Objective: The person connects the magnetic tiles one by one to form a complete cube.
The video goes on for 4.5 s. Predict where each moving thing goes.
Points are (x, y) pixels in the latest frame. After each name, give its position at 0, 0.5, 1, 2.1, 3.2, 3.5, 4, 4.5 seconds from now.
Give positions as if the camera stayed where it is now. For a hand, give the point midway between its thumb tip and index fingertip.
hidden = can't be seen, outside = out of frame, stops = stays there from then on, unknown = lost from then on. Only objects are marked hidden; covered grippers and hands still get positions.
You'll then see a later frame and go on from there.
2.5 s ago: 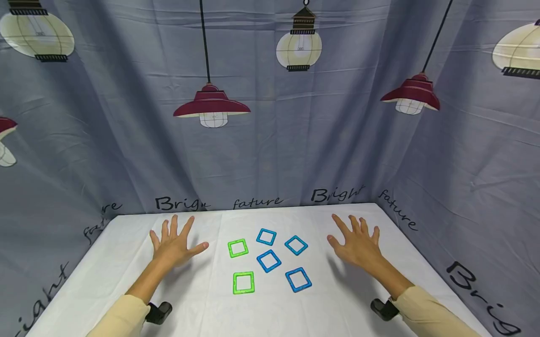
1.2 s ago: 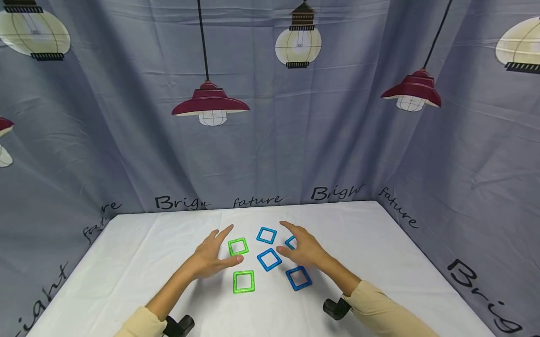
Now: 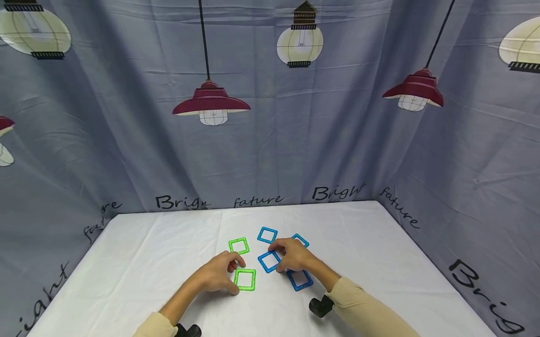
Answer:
green square magnetic tile: (245, 279) (240, 271) (242, 271) (243, 269) (240, 266) stops
blue square magnetic tile: (270, 261) (267, 267) (265, 269) (262, 270) (253, 270) stops
left hand: (248, 281) (243, 274) (244, 275) (247, 267) (247, 254) stops
right hand: (278, 261) (277, 268) (273, 270) (273, 271) (262, 272) (259, 272) (260, 269) (254, 244)

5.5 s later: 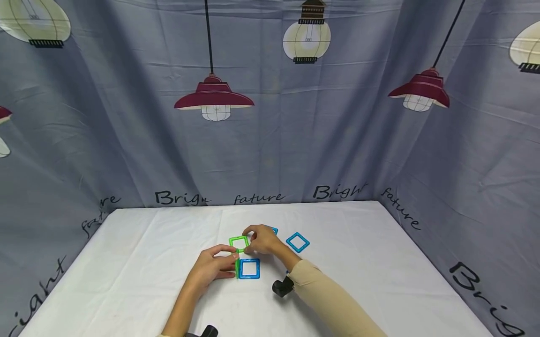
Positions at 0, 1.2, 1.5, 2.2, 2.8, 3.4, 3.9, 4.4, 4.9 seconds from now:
green square magnetic tile: (240, 244) (250, 250) (250, 250) (250, 249) (249, 250) stops
right hand: (250, 243) (261, 249) (262, 249) (265, 243) (262, 244) (263, 249) (268, 243) (279, 230) (278, 234)

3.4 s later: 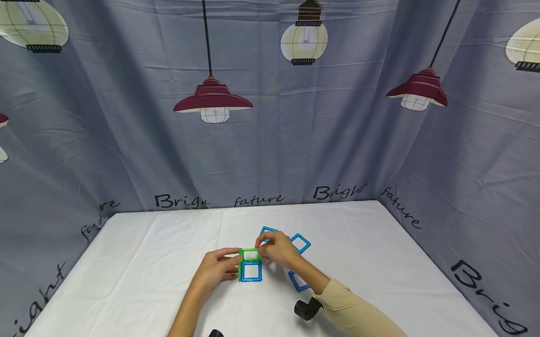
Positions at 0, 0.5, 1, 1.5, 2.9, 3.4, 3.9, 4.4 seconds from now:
blue square magnetic tile: (268, 233) (268, 233) (268, 233) (269, 234) (273, 257) (274, 269) (271, 269) (265, 265)
right hand: (264, 250) (269, 245) (279, 231) (278, 236) (284, 258) (283, 270) (281, 270) (270, 262)

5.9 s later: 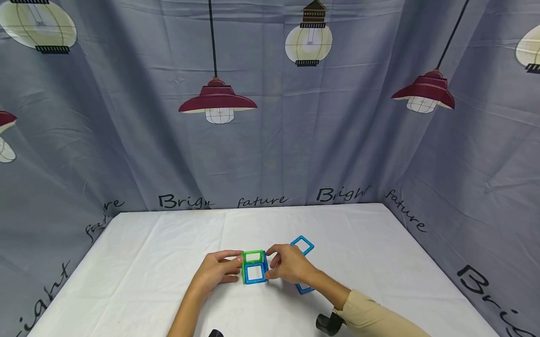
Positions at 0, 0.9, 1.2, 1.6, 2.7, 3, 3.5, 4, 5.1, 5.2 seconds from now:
green square magnetic tile: (244, 270) (256, 270) stops
blue square magnetic tile: (266, 265) (258, 250) stops
blue square magnetic tile: (305, 283) (305, 283) (305, 283) (305, 283) (305, 283) (305, 283) (305, 283) (303, 280) (279, 266) (278, 266)
right hand: (272, 267) (271, 251) (271, 251) (270, 250) (296, 258) (306, 267) (315, 280) (315, 281) (289, 268) (289, 268)

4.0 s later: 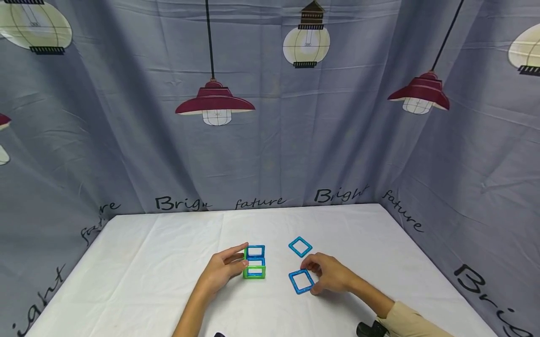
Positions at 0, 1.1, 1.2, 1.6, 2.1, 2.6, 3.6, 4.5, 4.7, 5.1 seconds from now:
blue square magnetic tile: (301, 281) (277, 267) (277, 267) (275, 266) (274, 265) (271, 261) (266, 260) stops
right hand: (314, 282) (287, 270) (287, 269) (286, 269) (285, 266) (280, 258) (272, 257) (272, 255) (282, 248) (305, 244)

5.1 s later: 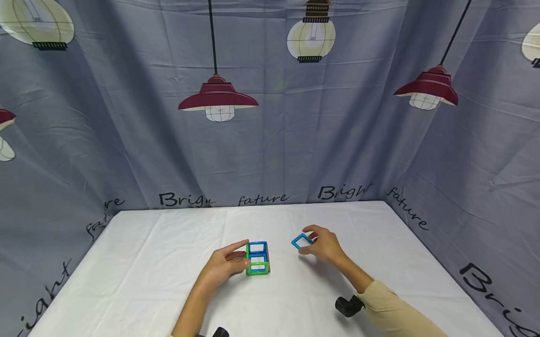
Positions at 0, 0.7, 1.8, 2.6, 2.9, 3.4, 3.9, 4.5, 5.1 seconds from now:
blue square magnetic tile: (303, 242) (303, 243) (298, 242) (264, 246) (258, 248) stops
right hand: (308, 241) (314, 247) (307, 245) (275, 250) (269, 251) stops

